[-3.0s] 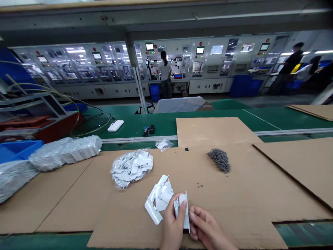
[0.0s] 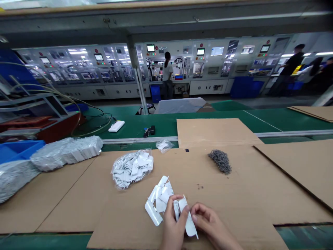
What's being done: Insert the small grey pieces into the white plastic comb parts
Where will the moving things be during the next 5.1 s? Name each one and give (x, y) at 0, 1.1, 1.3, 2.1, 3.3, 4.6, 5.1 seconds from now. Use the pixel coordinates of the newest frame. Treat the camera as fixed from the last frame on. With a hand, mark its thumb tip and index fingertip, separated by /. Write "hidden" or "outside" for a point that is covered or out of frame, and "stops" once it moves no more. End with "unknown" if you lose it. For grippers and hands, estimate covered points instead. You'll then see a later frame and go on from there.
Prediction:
stack of white plastic comb parts: (178, 209) (169, 207) (165, 208) (176, 210) (177, 211) (177, 214) (166, 208)
white plastic comb part: (188, 218) (180, 212) (181, 206) (183, 195) stops
left hand: (187, 205)/(182, 201) (173, 199)/(171, 194) (167, 201)/(165, 195) (179, 200)/(181, 200) (179, 200)/(180, 205) (177, 198)/(178, 203) (166, 201)/(167, 193)
right hand: (195, 216)/(195, 218) (198, 199)/(198, 203) (204, 187)/(204, 186) (214, 191)/(214, 187) (186, 218)/(185, 221) (187, 214)/(188, 218) (205, 184)/(203, 183)

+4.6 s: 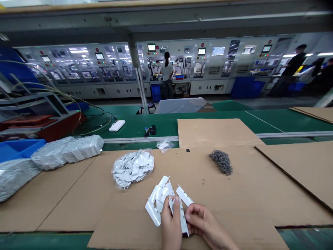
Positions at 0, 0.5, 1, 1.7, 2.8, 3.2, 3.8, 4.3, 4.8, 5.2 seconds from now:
stack of white plastic comb parts: (178, 214) (167, 208) (173, 208) (182, 209) (184, 208) (184, 208) (186, 212) (186, 214) (170, 206) (170, 208)
left hand: (178, 198)/(179, 203) (167, 201)/(168, 193) unknown
right hand: (188, 215)/(189, 218) (206, 185)/(204, 183) (201, 202)/(199, 203) (202, 207)/(199, 207) (194, 214)/(193, 214) (194, 213)/(193, 214) (194, 215)/(193, 216) (192, 215)/(194, 218) (225, 184)/(225, 183) (227, 181)/(227, 183)

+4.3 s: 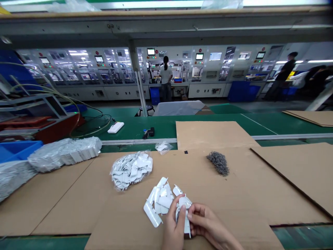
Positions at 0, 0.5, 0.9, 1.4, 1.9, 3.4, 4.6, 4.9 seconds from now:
clump of small grey springs: (219, 163) (219, 163) (218, 165) (218, 176) stops
stack of white plastic comb parts: (184, 214) (168, 206) (168, 209) (175, 205) (174, 209) (184, 212) (182, 210) (182, 210)
left hand: (184, 206)/(183, 197) (171, 199)/(167, 191) (170, 201)/(172, 204) (179, 199)/(180, 206) (177, 199)/(178, 204) (185, 202)/(187, 205) (182, 201)/(184, 202) (181, 200)/(183, 201)
right hand: (189, 215)/(191, 218) (222, 185)/(222, 183) (224, 181)/(224, 184) (227, 189)/(227, 190) (217, 200)/(216, 199) (188, 206)/(187, 210) (187, 208)/(186, 211) (185, 211)/(186, 212)

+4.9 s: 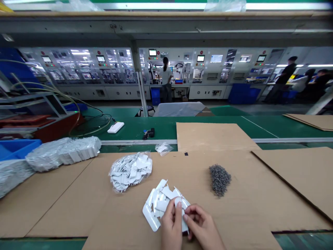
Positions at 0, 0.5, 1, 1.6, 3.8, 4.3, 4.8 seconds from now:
white plastic comb part: (180, 194) (180, 194) (180, 194) (183, 203) (155, 231) (164, 228) (162, 225)
left hand: (181, 204)/(183, 205) (183, 205)/(184, 202) (183, 207)/(185, 204) (155, 206)/(153, 209) outside (156, 209)/(169, 183) (161, 206)/(171, 204)
right hand: (185, 215)/(186, 216) (189, 215)/(189, 217) (187, 215)/(187, 219) (188, 211)/(186, 202) (167, 223)/(166, 215) (173, 218)/(170, 215) (175, 211)/(173, 200)

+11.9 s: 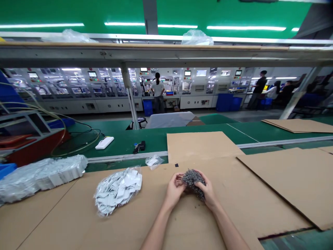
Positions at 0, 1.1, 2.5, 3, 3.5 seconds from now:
clump of small grey springs: (194, 183) (191, 182) (198, 178) stops
left hand: (188, 184)/(184, 175) (182, 180)/(182, 175) (192, 187)/(188, 180) (186, 185)/(184, 179) (186, 183)/(183, 177)
right hand: (196, 182)/(195, 171) (196, 181)/(195, 171) (200, 176)/(201, 169) stops

